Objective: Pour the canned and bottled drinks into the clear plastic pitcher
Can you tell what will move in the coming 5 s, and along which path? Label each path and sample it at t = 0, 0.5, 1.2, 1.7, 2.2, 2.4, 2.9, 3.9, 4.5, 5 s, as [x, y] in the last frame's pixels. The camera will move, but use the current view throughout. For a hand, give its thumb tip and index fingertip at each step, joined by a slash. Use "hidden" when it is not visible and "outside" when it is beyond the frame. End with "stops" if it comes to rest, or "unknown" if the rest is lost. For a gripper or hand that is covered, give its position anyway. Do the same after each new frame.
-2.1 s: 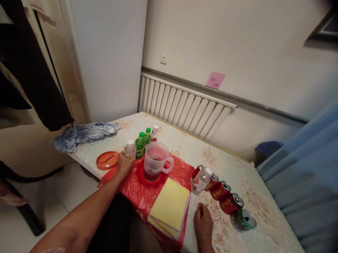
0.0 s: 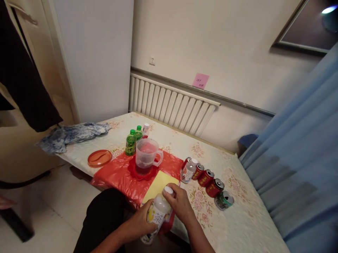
clear bottle with white and yellow label: [157, 214] [156, 218] [146, 210] [141, 204] [135, 203] [134, 204] [140, 197] [159, 194] [161, 196] [162, 197]
white bottle cap: [168, 190] [167, 192] [170, 183] [166, 184] stops
clear plastic pitcher: [146, 155] [146, 155] [146, 155] [146, 155] [144, 155] [146, 154] [168, 162] [195, 194] [198, 194] [199, 194]
left hand: [153, 227]/[161, 203] [155, 232]/[160, 204] [145, 222]/[150, 200] [140, 216]/[144, 194] [135, 216]/[140, 195] [133, 217]/[139, 195] [141, 210]/[143, 188] [156, 207]/[158, 185] [157, 208]/[160, 186] [157, 209]/[160, 187]
right hand: [164, 193]/[165, 194] [164, 194]/[164, 196] [169, 185]/[168, 179] [164, 165]/[166, 161] [155, 150]/[157, 157] [157, 148]/[159, 155] [180, 150]/[183, 159] [205, 177]/[214, 186] [205, 178]/[218, 186] [204, 179]/[215, 186]

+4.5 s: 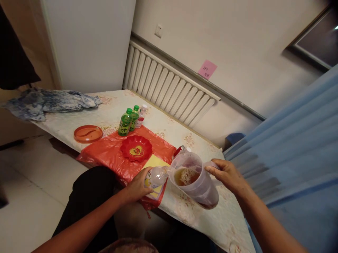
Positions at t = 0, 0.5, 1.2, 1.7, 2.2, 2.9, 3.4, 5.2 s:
clear bottle with white and yellow label: [155, 178] [156, 179] [156, 179] [155, 180] [155, 180] [154, 181] [154, 181] [137, 179]
clear plastic pitcher: [193, 180] [194, 180] [194, 180] [193, 180] [193, 180] [191, 179] [189, 179] [141, 139]
left hand: [150, 188]/[154, 169] [149, 189]/[154, 170] [149, 190]/[154, 171] [149, 190]/[154, 171] [148, 191]/[154, 171] [147, 191]/[153, 172] [146, 191]/[151, 172] [135, 190]/[138, 171]
right hand: [204, 167]/[214, 175] [203, 167]/[212, 175] [201, 166]/[211, 174] [201, 166]/[209, 173] [200, 167]/[209, 173] [197, 165]/[203, 172] [196, 166]/[203, 173] [159, 138]/[156, 141]

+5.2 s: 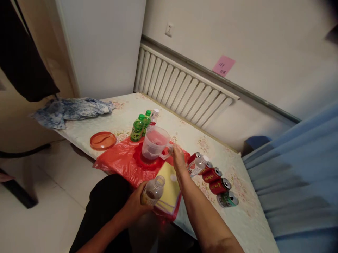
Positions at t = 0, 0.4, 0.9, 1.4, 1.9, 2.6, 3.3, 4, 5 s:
clear bottle with white and yellow label: [152, 192] [154, 192] [162, 195] [173, 199] [181, 196] [189, 192] [190, 195] [213, 196] [206, 176]
white bottle cap: [174, 178] [174, 177] [184, 175] [192, 196] [192, 182] [203, 178] [204, 179] [227, 187] [215, 169]
left hand: [151, 205]/[153, 182] [154, 205]/[154, 183] [159, 209]/[161, 185] [170, 212]/[172, 186] [182, 209]/[179, 183] [183, 211]/[184, 186] [183, 212]/[186, 189] [169, 185]/[171, 179] [166, 185]/[170, 178]
right hand: [175, 145]/[171, 148] [173, 181]/[173, 171] [181, 178]/[177, 169] [187, 198]/[181, 186] [183, 211]/[183, 187] [189, 203]/[192, 183] [189, 207]/[192, 186] [210, 198]/[214, 192] [202, 183]/[208, 178]

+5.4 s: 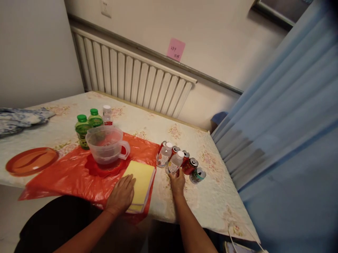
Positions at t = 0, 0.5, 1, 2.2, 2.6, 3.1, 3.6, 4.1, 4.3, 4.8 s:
green plastic bottle: [83, 131] [83, 131] [83, 131] [83, 131] [83, 131] [83, 131] [83, 131] [82, 133] [82, 133] [69, 136]
green bottle cap: [81, 117] [81, 117] [81, 117] [81, 117] [81, 117] [81, 117] [81, 117] [81, 120] [81, 120] [64, 116]
left hand: [132, 188]/[136, 179] [132, 188]/[136, 179] [132, 188]/[136, 179] [132, 188]/[136, 179] [131, 188]/[135, 180] [129, 190]/[134, 182] [79, 167]/[76, 164] [90, 142]/[72, 132] [91, 140]/[80, 131] [81, 140]/[70, 138]

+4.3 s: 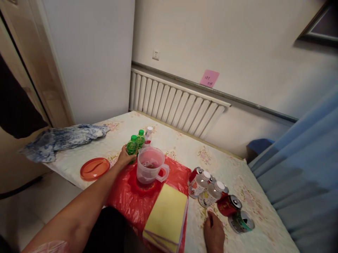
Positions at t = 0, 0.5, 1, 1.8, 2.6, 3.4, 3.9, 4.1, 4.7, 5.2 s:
clear plastic pitcher: [149, 167] [149, 167] [149, 167] [149, 167] [149, 167] [149, 167] [148, 166] [152, 167] [195, 205] outside
green plastic bottle: [132, 148] [126, 151] [134, 201] [170, 240] [150, 246] [137, 240] [133, 236] [133, 242] [148, 244] [168, 241]
green bottle cap: [134, 138] [126, 135] [132, 169] [191, 230] [187, 214] [176, 211] stops
left hand: [137, 155]/[130, 146] [132, 155]/[125, 152] [140, 203]/[133, 190] outside/[164, 231] outside/[149, 228] outside/[142, 223] [140, 249]/[139, 224] outside/[139, 226] outside/[151, 222] outside/[167, 223]
right hand: [208, 218]/[208, 212] [209, 218]/[208, 212] [212, 221]/[210, 214] [184, 226]/[183, 219] [185, 218]/[183, 208] [173, 181]/[174, 174] [161, 165]/[162, 171] [166, 163]/[167, 170] [219, 194]/[224, 205] [263, 245]/outside

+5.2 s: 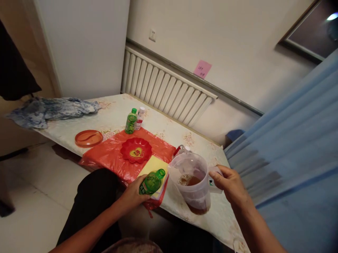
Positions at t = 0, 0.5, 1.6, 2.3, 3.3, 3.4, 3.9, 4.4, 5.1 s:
clear plastic pitcher: [192, 183] [196, 189] [200, 191] stops
green plastic bottle: [151, 183] [154, 185] [158, 189] [158, 190] [158, 191] stops
left hand: [148, 196]/[151, 175] [150, 198]/[154, 178] [151, 201]/[156, 182] [155, 201]/[157, 184] stops
right hand: [209, 172]/[213, 179] [212, 177]/[219, 186] [210, 179]/[220, 187] [208, 178]/[222, 187] [207, 179]/[220, 187] [208, 179]/[220, 188] [207, 180]/[218, 188] [206, 179]/[217, 188] [205, 180]/[214, 188]

